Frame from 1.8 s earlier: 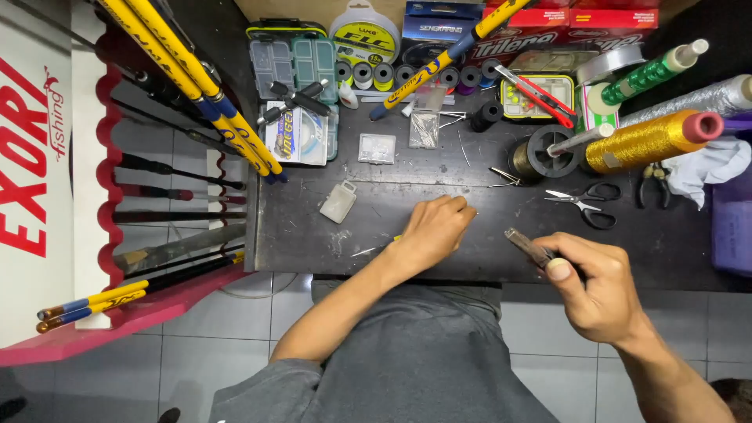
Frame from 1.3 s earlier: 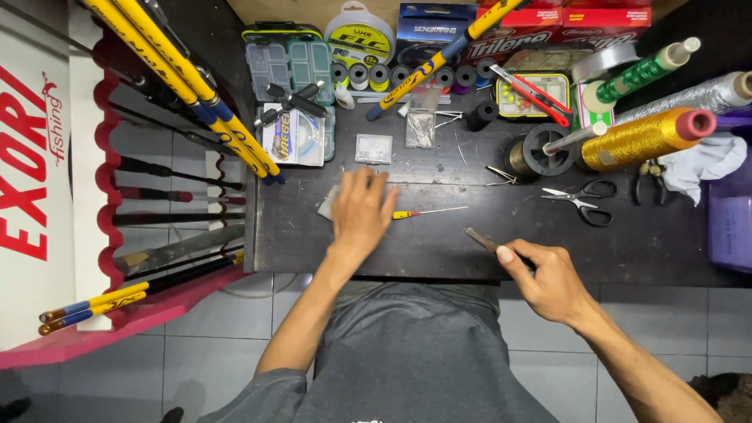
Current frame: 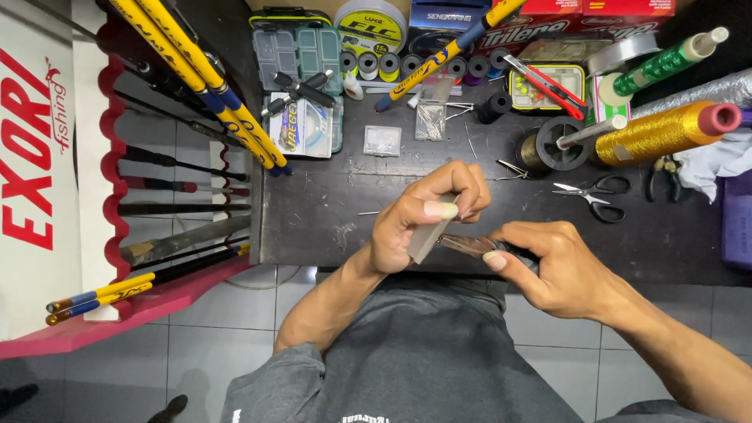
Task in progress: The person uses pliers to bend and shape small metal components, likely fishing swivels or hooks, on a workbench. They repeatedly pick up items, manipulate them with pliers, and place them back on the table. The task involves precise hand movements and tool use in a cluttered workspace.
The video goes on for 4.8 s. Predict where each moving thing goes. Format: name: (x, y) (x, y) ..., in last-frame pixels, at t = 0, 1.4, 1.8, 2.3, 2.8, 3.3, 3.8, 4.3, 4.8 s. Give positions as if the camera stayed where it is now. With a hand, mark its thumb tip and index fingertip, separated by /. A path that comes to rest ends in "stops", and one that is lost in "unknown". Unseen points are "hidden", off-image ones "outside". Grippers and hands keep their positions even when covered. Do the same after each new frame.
rusty pliers with dark handles: (493, 249) (508, 237) (502, 249) (509, 246) (514, 241) (514, 233) (509, 240) (507, 245) (515, 240)
small translucent box with hang tab: (430, 231) (338, 199) stops
small metal pin: hidden (476, 204) (471, 223) (462, 236) (461, 225) (457, 218) (459, 227) (459, 231) (462, 220)
left hand: (440, 211)/(462, 214) (483, 226)/(469, 196) (464, 218)/(470, 215) (458, 234)/(457, 228) (457, 222)/(458, 219) (452, 214)/(451, 214) (454, 223)/(456, 220) (453, 231)/(456, 224) (455, 221)/(455, 217)
right hand: (491, 250)/(491, 258) (488, 246)/(525, 274) (482, 260)/(517, 283) (495, 254)/(523, 277) (509, 234)/(530, 264) (497, 228)/(536, 259) (497, 244)/(538, 265) (488, 258)/(525, 268) (495, 239)/(542, 271)

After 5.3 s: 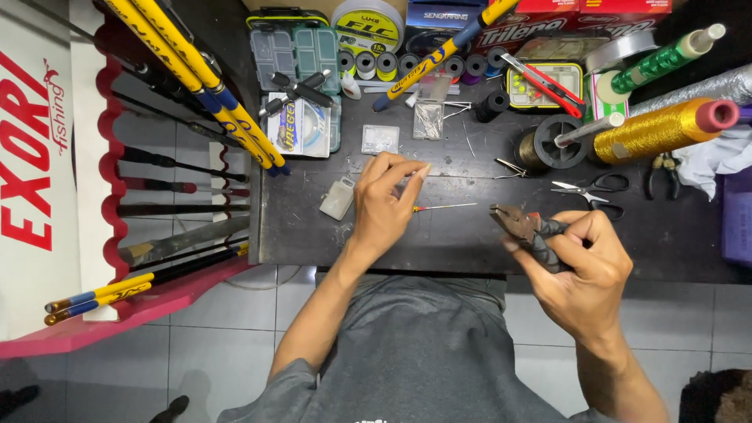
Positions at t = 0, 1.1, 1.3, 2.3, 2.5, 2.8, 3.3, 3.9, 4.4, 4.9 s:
rusty pliers with dark handles: (530, 234) (513, 212) (511, 211) (481, 195) stops
yellow fishing float with thin stem: (418, 209) (418, 209) (410, 210) (377, 220) (376, 219) (377, 218) (382, 213) (392, 178) (432, 183) (422, 218)
small metal pin: hidden hidden hidden hidden hidden hidden hidden (443, 128) (466, 171) (464, 182)
left hand: (424, 171)/(425, 167) (437, 220)/(435, 203) (419, 240)/(436, 211) (388, 218)/(394, 212) (387, 218)/(392, 214) (388, 216)/(392, 213) (391, 212)/(397, 207) (399, 187)/(404, 158) (439, 193)/(447, 168) (453, 195)/(453, 180)
right hand: (509, 237)/(541, 257) (508, 228)/(528, 231) (510, 232)/(525, 229) (436, 133)/(436, 128) (429, 128)/(432, 124) (429, 123)/(429, 125) (439, 123)/(436, 122) (449, 131)/(450, 127) (470, 173)/(472, 170) (471, 180)/(472, 178)

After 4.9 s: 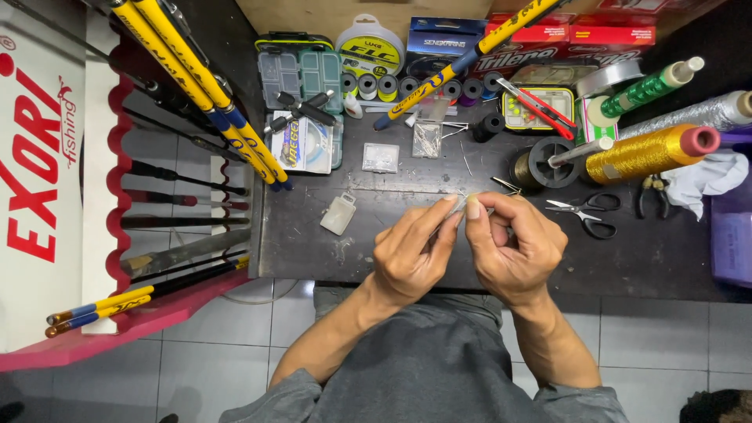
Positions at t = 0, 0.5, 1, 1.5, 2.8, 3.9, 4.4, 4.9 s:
rusty pliers with dark handles: (481, 211) (481, 211) (481, 211) (481, 211) hidden (504, 223) (536, 225) (528, 255)
yellow fishing float with thin stem: (433, 236) (422, 267) (411, 298) (410, 299) hidden (419, 259) hidden hidden
small metal pin: (465, 200) (464, 205) (462, 210) (464, 212) hidden hidden hidden (470, 241)
left hand: (455, 212)/(456, 198) (456, 212)/(470, 199) (445, 228)/(456, 211) (447, 231)/(460, 212) (449, 225)/(466, 213) (436, 170)/(449, 133) (445, 214)/(447, 202) (450, 247)/(454, 244)
right hand: (472, 198)/(474, 196) (473, 203)/(477, 201) (492, 210)/(484, 204) (497, 212)/(487, 202) (469, 212)/(461, 219) (503, 241)/(517, 215) (517, 241)/(550, 228) (511, 274)/(562, 275)

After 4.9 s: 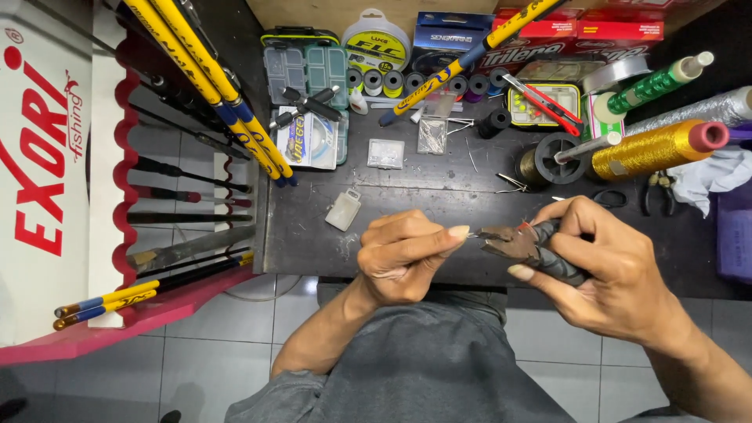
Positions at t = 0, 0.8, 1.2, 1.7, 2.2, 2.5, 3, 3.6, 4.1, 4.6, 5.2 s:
rusty pliers with dark handles: (531, 248) (536, 249) (541, 244) (530, 266) (533, 255) (536, 255) (534, 255) (528, 265) (531, 265) (544, 266) (521, 257)
yellow fishing float with thin stem: hidden hidden hidden (434, 198) hidden hidden hidden (434, 213) (437, 217) (421, 224) (413, 227)
small metal pin: (474, 234) (476, 231) (473, 226) (474, 247) (475, 245) (471, 243) (474, 243) (475, 245) (479, 244) (496, 248) (489, 237)
left hand: (454, 240)/(457, 236) (446, 230)/(464, 230) (452, 225)/(465, 228) (457, 244)/(462, 243) (458, 243)/(457, 244) (457, 240)/(460, 241) (458, 239)/(461, 237) (459, 244)/(466, 245) (459, 244)/(470, 245) (458, 217)/(476, 219) (454, 202)/(452, 197)
right hand: (514, 267)/(566, 268) (551, 247)/(588, 270) (584, 245)/(600, 273) (514, 286)/(562, 291) (529, 255)/(579, 278) (547, 243)/(588, 283) (515, 270)/(567, 277) (510, 282)/(564, 292) (504, 281)/(562, 276) (552, 274)/(532, 257) (525, 257)/(515, 265)

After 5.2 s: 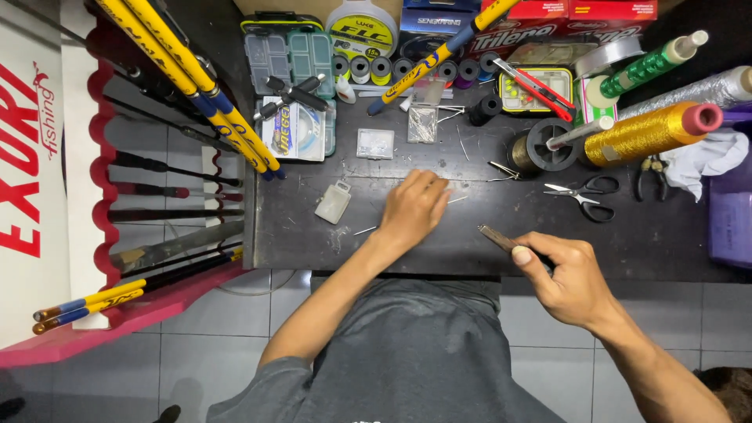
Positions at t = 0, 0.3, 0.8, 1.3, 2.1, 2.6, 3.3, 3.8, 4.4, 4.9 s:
rusty pliers with dark handles: (515, 248) (496, 249) (473, 245) (487, 253) (496, 227) (511, 229) (493, 243) (504, 237) (501, 244) (503, 244)
small translucent box with hang tab: (333, 202) (343, 197) (375, 222) (421, 243) (335, 200) (324, 207) stops
small metal pin: (482, 228) (465, 229) (428, 231) hidden hidden (476, 192) (456, 224) (450, 219) (449, 234) (451, 229)
left hand: (447, 192)/(445, 188) (357, 210)/(339, 185) (392, 201)/(418, 177) (435, 225)/(461, 220) (339, 203)/(328, 175) (457, 215)/(441, 185) (448, 218)/(448, 216) (443, 217)/(445, 213) (443, 233)/(441, 228) (446, 234)/(443, 227)
right hand: (518, 247)/(509, 256) (500, 249)/(498, 265) (468, 248)/(481, 257) (484, 257)/(492, 266) (484, 240)/(515, 223) (490, 238)/(538, 267) (470, 260)/(512, 277) (494, 239)/(526, 261) (478, 257)/(526, 267) (492, 251)/(541, 273)

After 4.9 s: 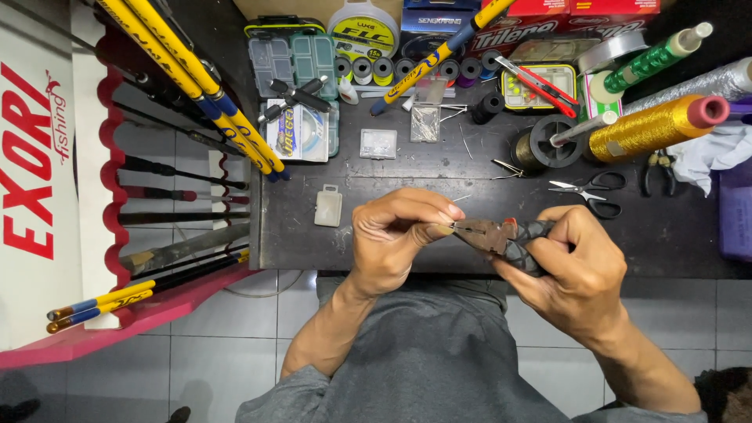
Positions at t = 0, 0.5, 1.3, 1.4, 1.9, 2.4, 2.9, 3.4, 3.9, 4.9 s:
rusty pliers with dark handles: (508, 240) (512, 239) (503, 259) (504, 258) (512, 240) (514, 227) (523, 217) (535, 214) (600, 222) (694, 227)
small metal pin: (455, 226) (453, 229) (457, 232) (459, 230) (444, 163) hidden hidden hidden hidden hidden
left hand: (449, 229)/(446, 222) (445, 229)/(445, 225) (452, 230)/(450, 228) (449, 231)/(450, 224) (436, 172)/(438, 174) (417, 160)/(418, 161) (410, 202)/(406, 190) (401, 225)/(405, 218) (392, 227)/(396, 214) (392, 225)/(393, 213)
right hand: (497, 247)/(547, 268) (491, 237)/(546, 270) (492, 275)/(519, 294) (494, 275)/(527, 293) (501, 254)/(535, 275) (504, 240)/(530, 268) (516, 231)/(535, 244) (532, 229)/(545, 225) (593, 237)/(608, 235) (682, 228)/(701, 229)

